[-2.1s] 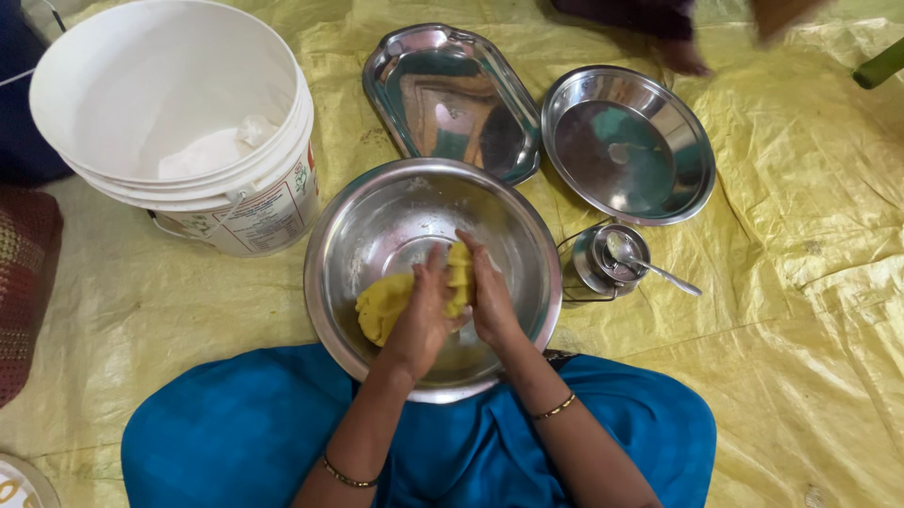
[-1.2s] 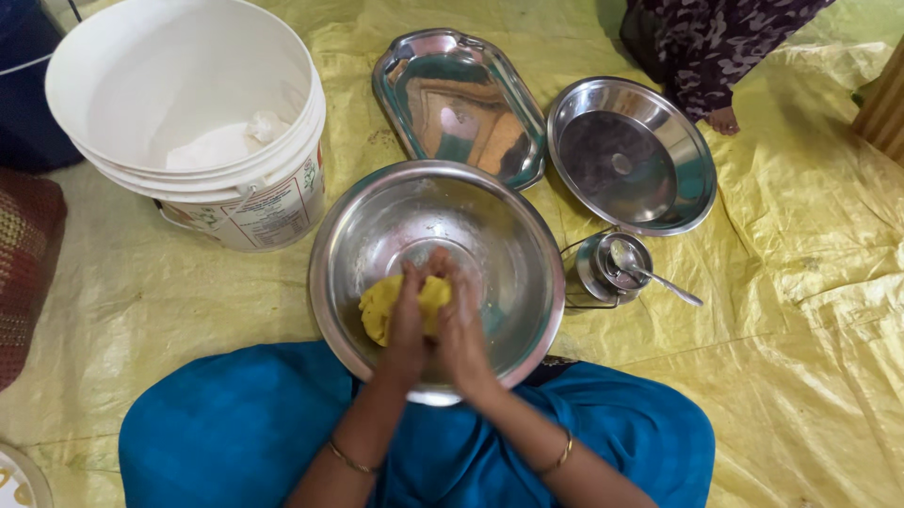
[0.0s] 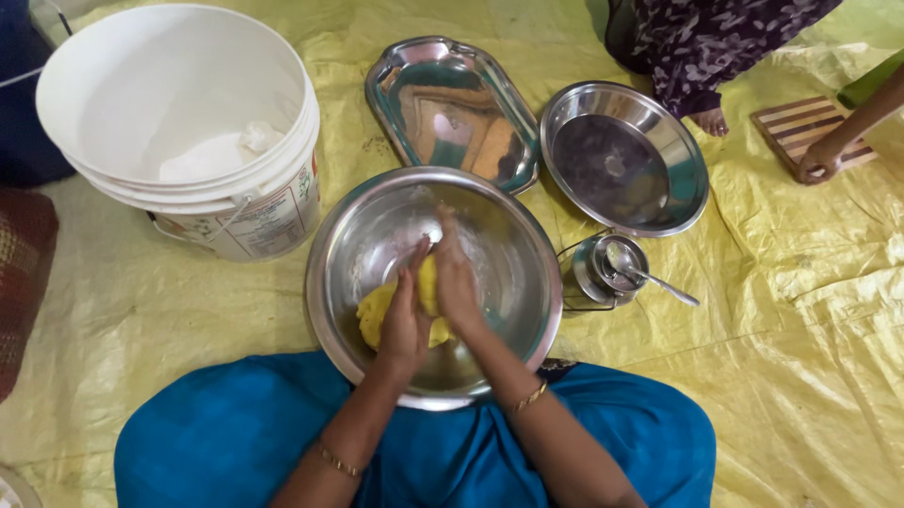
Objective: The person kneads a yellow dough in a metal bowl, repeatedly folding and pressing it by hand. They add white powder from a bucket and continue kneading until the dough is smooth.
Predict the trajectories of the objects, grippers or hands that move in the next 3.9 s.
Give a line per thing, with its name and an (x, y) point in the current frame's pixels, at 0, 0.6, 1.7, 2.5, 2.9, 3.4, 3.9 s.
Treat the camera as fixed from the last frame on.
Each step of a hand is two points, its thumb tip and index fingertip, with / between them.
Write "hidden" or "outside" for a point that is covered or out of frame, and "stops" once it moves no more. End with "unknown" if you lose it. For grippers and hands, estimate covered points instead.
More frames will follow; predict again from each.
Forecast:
yellow dough: (428, 289) (405, 295) (392, 299) (392, 308) (408, 306) (460, 289) (395, 296)
left hand: (395, 265)/(425, 240) (371, 256)/(403, 258) (340, 278)/(386, 251) (388, 278)/(424, 285) (382, 267)/(416, 276) (399, 276)/(414, 257) (350, 273)/(401, 265)
right hand: (441, 246)/(447, 213) (431, 251)/(419, 226) (394, 289)/(405, 271) (405, 285)/(419, 247) (431, 277)/(413, 248) (492, 255)/(463, 269) (431, 290)/(406, 290)

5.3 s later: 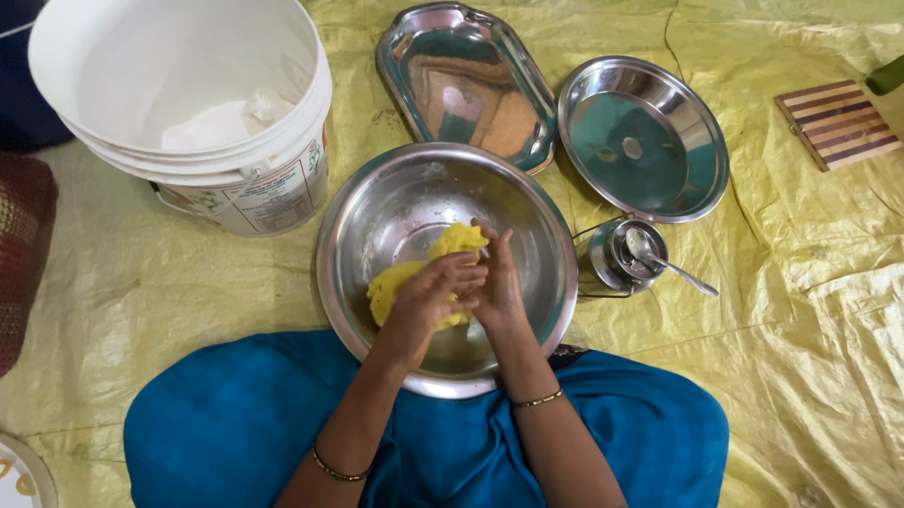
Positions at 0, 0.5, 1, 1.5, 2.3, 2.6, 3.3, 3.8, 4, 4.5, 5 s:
yellow dough: (449, 257) (425, 293) (434, 296) (440, 252) (451, 260) (448, 267) (474, 278) (433, 269) (446, 271) (439, 286) (441, 253)
left hand: (441, 262)/(462, 253) (434, 327)/(415, 255) (421, 336)/(421, 248) (431, 275)/(419, 230) (443, 306)/(449, 224) (437, 306)/(444, 237) (460, 299)/(470, 242) (392, 331)/(431, 273) (430, 290)/(428, 246) (424, 330)/(439, 249) (426, 277)/(430, 222)
right hand: (511, 229)/(474, 221) (435, 277)/(430, 251) (428, 334)/(430, 257) (447, 269)/(430, 220) (448, 304)/(453, 231) (455, 298)/(451, 244) (491, 296)/(477, 248) (471, 330)/(447, 284) (473, 274)/(476, 239) (438, 323)/(442, 262) (450, 269)/(446, 216)

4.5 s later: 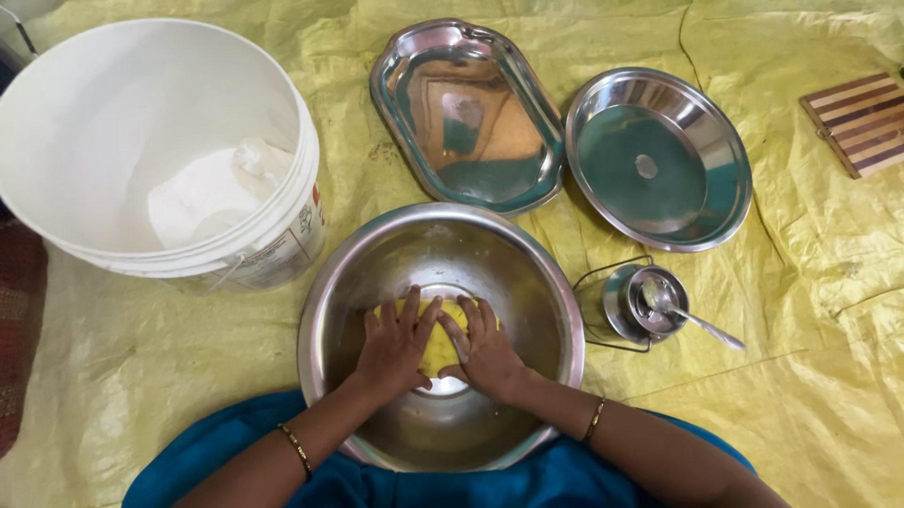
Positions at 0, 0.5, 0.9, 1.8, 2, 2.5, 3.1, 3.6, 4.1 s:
yellow dough: (439, 336) (438, 306) (427, 328) (449, 328) stops
left hand: (426, 385)/(437, 299) (424, 329)/(426, 269) (415, 397)/(425, 352) (444, 341)/(447, 323) (430, 327)/(432, 324) (431, 330)/(437, 326) (457, 343)/(449, 327) (428, 322)/(443, 329) (435, 329)/(439, 344)
right hand: (441, 375)/(441, 311) (450, 317)/(443, 259) (483, 370)/(462, 355) (462, 336)/(463, 305) (471, 340)/(470, 297) (534, 314)/(508, 279) (519, 339)/(510, 285) (512, 330)/(501, 287) (529, 318)/(502, 287)

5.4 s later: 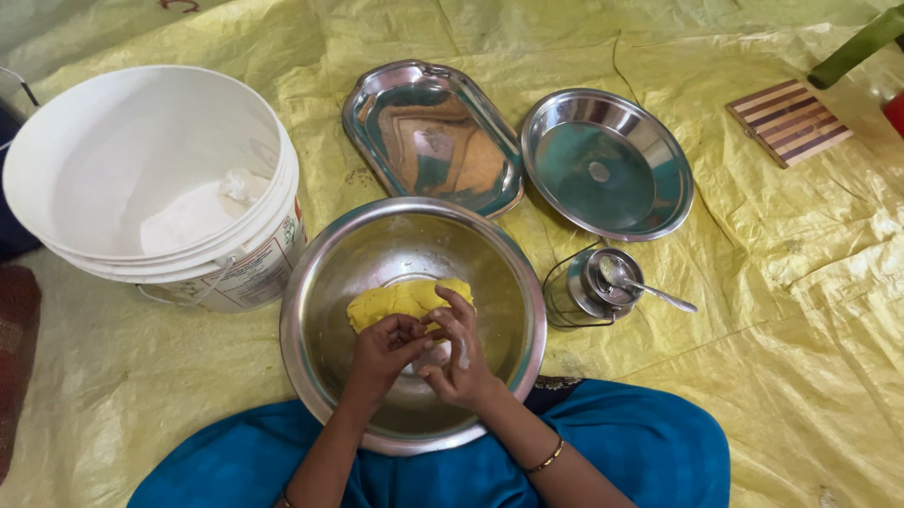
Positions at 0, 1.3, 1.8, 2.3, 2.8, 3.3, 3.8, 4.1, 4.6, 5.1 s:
yellow dough: (407, 305) (407, 305) (407, 305) (407, 305) (407, 305) (407, 305) (415, 309) (404, 308) (379, 304) (393, 288)
left hand: (424, 341)/(422, 329) (369, 309)/(374, 300) (385, 314)/(386, 310) (382, 317)/(384, 315) (391, 322)/(392, 326) (397, 322)/(394, 318) (422, 338)/(408, 294) (399, 313)/(396, 274) (172, 144)/(164, 133) (178, 243)/(177, 249)
right hand: (415, 363)/(435, 306) (554, 307)/(620, 297) (555, 300)/(620, 282) (527, 293)/(575, 267) (548, 309)/(591, 276) (496, 284)/(535, 248) (431, 352)/(435, 291) (428, 341)/(432, 286) (402, 331)/(404, 301) (398, 339)/(401, 310)

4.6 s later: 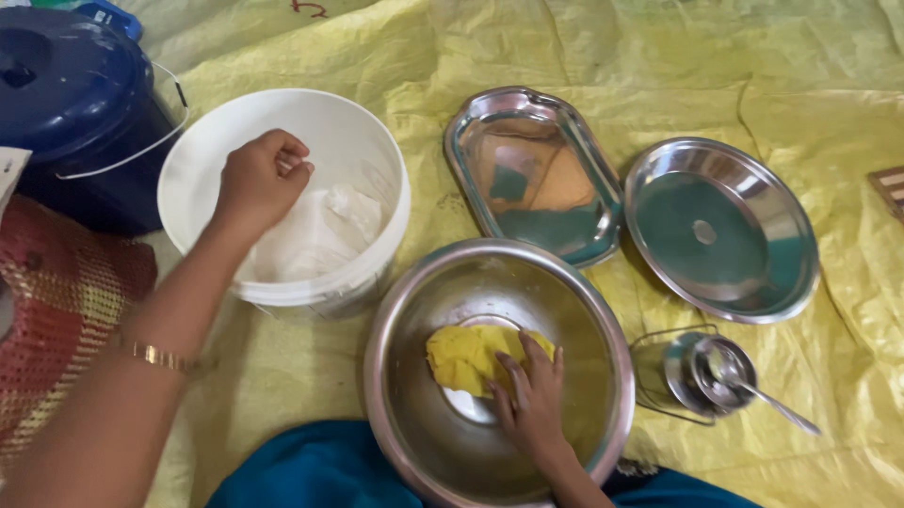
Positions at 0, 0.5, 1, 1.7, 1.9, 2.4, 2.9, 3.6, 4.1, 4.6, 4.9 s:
yellow dough: (483, 358) (494, 344) (496, 350) (508, 376) (508, 376) (508, 376) (508, 376) (494, 358) (499, 354) (510, 345) (514, 336)
left hand: (310, 167)/(305, 155) (284, 239)/(282, 244) (279, 267)/(285, 255) (515, 339)/(526, 318) (540, 342)/(550, 337) (453, 308)/(465, 305) (463, 319)/(463, 303) (478, 403)/(485, 311) (492, 390)/(487, 317) (492, 367)/(487, 321) (470, 367)/(492, 335)
right hand: (495, 383)/(503, 352) (489, 388)/(498, 360) (497, 387)/(507, 365) (532, 338)/(510, 333) (544, 345)/(533, 331) (504, 314)/(487, 306) (577, 315)/(567, 307) (495, 380)/(504, 319) (499, 392)/(499, 321) (510, 361)/(504, 309) (528, 379)/(511, 344)

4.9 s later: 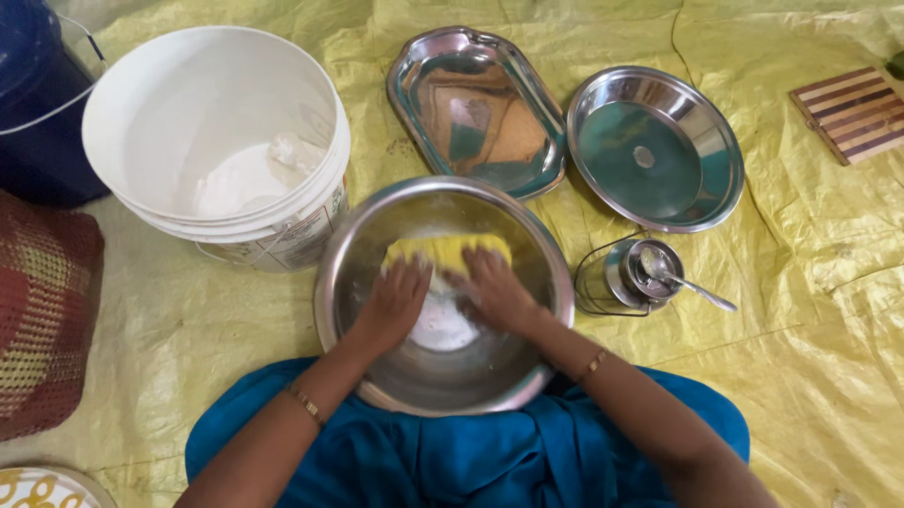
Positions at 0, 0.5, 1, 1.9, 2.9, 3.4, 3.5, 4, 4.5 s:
yellow dough: (446, 258) (439, 278) (443, 264) (426, 266) (432, 253) (437, 264) (436, 266) (446, 294) (446, 294)
left hand: (412, 293)/(428, 260) (438, 321)/(434, 240) (434, 298)/(436, 242) (276, 155)/(282, 149) (196, 266)/(206, 260) (196, 174)/(192, 168) (206, 160)/(186, 141) (486, 257)/(486, 250) (366, 246)/(363, 241)
right hand: (465, 298)/(446, 266) (436, 314)/(440, 248) (444, 291)/(439, 243) (419, 308)/(417, 267) (424, 305)/(415, 274) (437, 296)/(440, 260) (462, 271)/(471, 243) (500, 269)/(481, 269) (437, 268)/(423, 270)

